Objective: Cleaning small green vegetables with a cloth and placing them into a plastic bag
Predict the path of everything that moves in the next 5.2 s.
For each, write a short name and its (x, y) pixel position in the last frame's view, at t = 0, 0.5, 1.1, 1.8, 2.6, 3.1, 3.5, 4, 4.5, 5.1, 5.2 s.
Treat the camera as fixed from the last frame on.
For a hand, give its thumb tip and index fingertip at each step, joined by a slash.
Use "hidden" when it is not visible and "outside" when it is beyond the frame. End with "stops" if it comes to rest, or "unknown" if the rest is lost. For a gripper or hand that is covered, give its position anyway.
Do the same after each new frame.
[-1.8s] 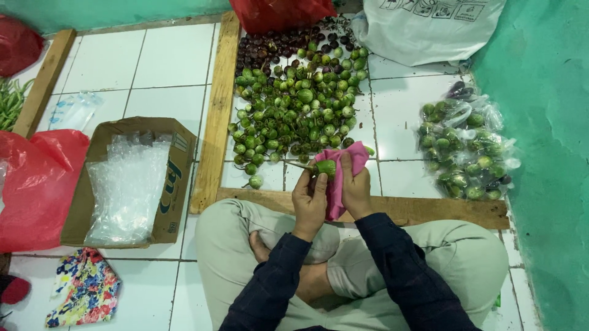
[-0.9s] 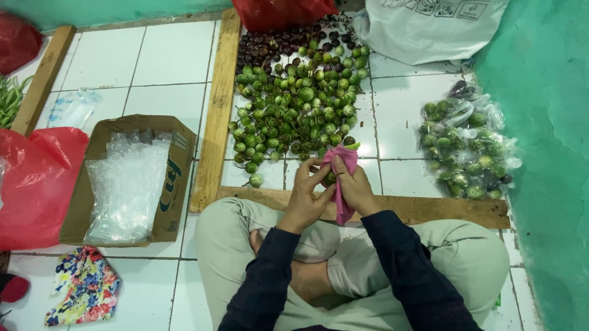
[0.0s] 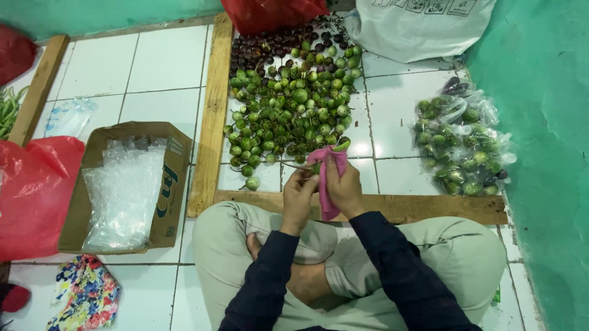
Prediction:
pink cloth: (328, 175) (325, 169) (334, 163) (364, 155) (366, 157) (372, 153) (374, 152) (388, 146) (384, 150) (379, 132) (364, 133)
large round green eggplant: (318, 168) (314, 171) (314, 172) (308, 202) (305, 210) stops
small round green eggplant: hidden hidden hidden hidden hidden hidden hidden hidden hidden (340, 126) (349, 134)
left hand: (318, 174)/(318, 172) (322, 180)/(309, 157) (314, 171)/(315, 168) (308, 207)/(301, 204) (306, 192)/(285, 194) (303, 178)/(290, 172) (309, 158)/(306, 150) (313, 147)/(309, 145) (339, 139)/(339, 132) (330, 122)/(332, 126) (343, 129)/(343, 133)
right hand: (328, 162)/(324, 170) (323, 163)/(312, 167) (334, 160)/(323, 175) (394, 132)/(372, 133) (378, 137)/(377, 140) (385, 135)/(381, 137) (387, 134)/(382, 136) (404, 127)/(397, 130) (400, 134)/(392, 136) (387, 98)/(373, 109) (363, 108)/(360, 112)

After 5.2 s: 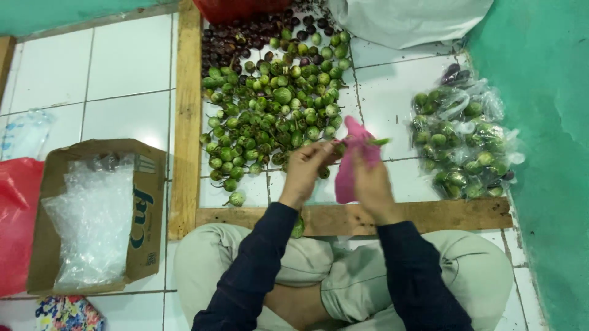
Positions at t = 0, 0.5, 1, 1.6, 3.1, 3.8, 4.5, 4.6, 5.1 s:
pink cloth: (355, 158) (317, 208) (337, 202) (321, 217) (313, 218) (309, 211) (316, 205) stops
small round green eggplant: (339, 149) (304, 217) (305, 223) (297, 227) (288, 219) (292, 216) (296, 214) (296, 212) (291, 218)
left hand: (332, 144)/(331, 148) (305, 196)/(308, 193) (299, 207)/(302, 208) (297, 205)/(303, 212) (295, 202)/(299, 202) (298, 198)/(302, 206) (299, 198)/(303, 204) (300, 197)/(304, 204) (296, 198)/(298, 203)
right hand: (353, 131)/(349, 131) (315, 186)/(319, 207) (333, 191)/(335, 192) (319, 194)/(319, 215) (311, 211)/(314, 213) (302, 218)/(310, 214) (318, 215)/(317, 213) (311, 217)/(311, 211) (309, 212)/(310, 205)

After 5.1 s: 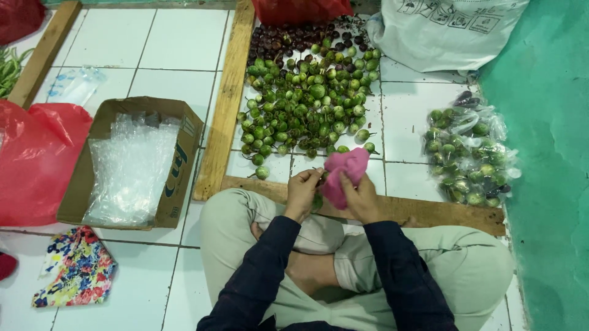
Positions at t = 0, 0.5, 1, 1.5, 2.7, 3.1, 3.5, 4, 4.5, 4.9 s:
pink cloth: (342, 175) (340, 175) (337, 175) (344, 170) (356, 169) (356, 170) (343, 167) (340, 163) (339, 166) (345, 151)
small round green eggplant: (325, 177) (323, 174) hidden hidden (299, 184) (304, 195) (308, 194) stops
left hand: (324, 170)/(325, 175) (321, 169)/(322, 177) (325, 171)/(327, 170) (337, 181)/(336, 165) (305, 186)/(301, 182) (308, 197)/(299, 194) (301, 157)/(291, 151) (302, 123)/(308, 115) (300, 119)/(302, 111) (317, 136)/(317, 143)
right hand: (338, 178)/(338, 175) (342, 184)/(337, 180) (341, 176)/(337, 177) (345, 165)/(340, 164) (354, 173)/(359, 174) (356, 170)/(363, 166) (343, 167)/(348, 164) (339, 163)/(343, 158) (339, 164)/(343, 160) (347, 157)/(347, 151)

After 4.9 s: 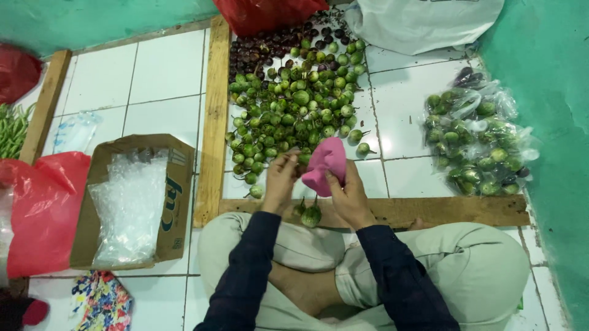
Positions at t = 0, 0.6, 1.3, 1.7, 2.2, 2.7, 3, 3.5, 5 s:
pink cloth: (325, 165) (328, 183) (331, 181) (327, 181) (338, 175) (329, 182) (326, 176) (327, 182) (331, 176)
small round green eggplant: (303, 160) (318, 176) (323, 175) (322, 174) (320, 173) (323, 171) (318, 166) hidden (324, 176)
left hand: (296, 152)/(297, 159) (314, 175)/(318, 179) (318, 175)/(319, 168) (318, 178)/(319, 171) (309, 171)/(310, 166) (318, 174)/(319, 169) (309, 170)/(311, 169) (313, 171)/(318, 173) (314, 174)/(319, 173)
right hand: (328, 172)/(328, 164) (331, 172)/(324, 161) (335, 167)/(325, 164) (318, 180)/(317, 179) (341, 166)/(336, 169) (328, 171)/(325, 172) (315, 182)/(323, 170) (327, 175)/(328, 184) (337, 163)/(334, 149)

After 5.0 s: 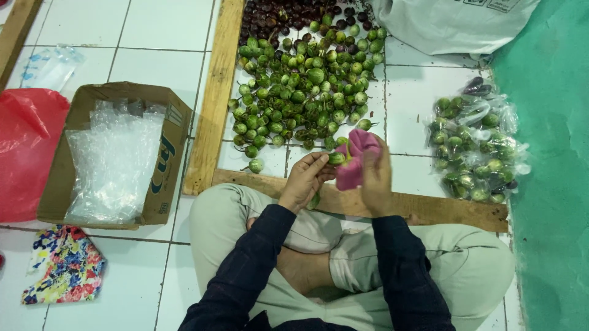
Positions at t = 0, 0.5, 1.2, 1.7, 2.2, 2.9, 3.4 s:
pink cloth: (355, 159) (348, 171) (346, 171) (344, 171) (345, 170) (355, 176) (340, 178)
small round green eggplant: (336, 159) (337, 160) (331, 165) (332, 160) (335, 160) (316, 179) hidden
left hand: (327, 156)/(331, 156) (330, 157)/(335, 159) (335, 167)/(333, 151) (331, 163)/(328, 156) (337, 165)/(336, 155) (329, 179)/(325, 162) (330, 198)/(324, 190)
right hand: (367, 147)/(361, 133) (353, 148)/(338, 148) (352, 148)/(335, 153) (354, 152)/(344, 153) (356, 151)/(344, 156) (357, 159)/(366, 158) (336, 190)/(346, 168)

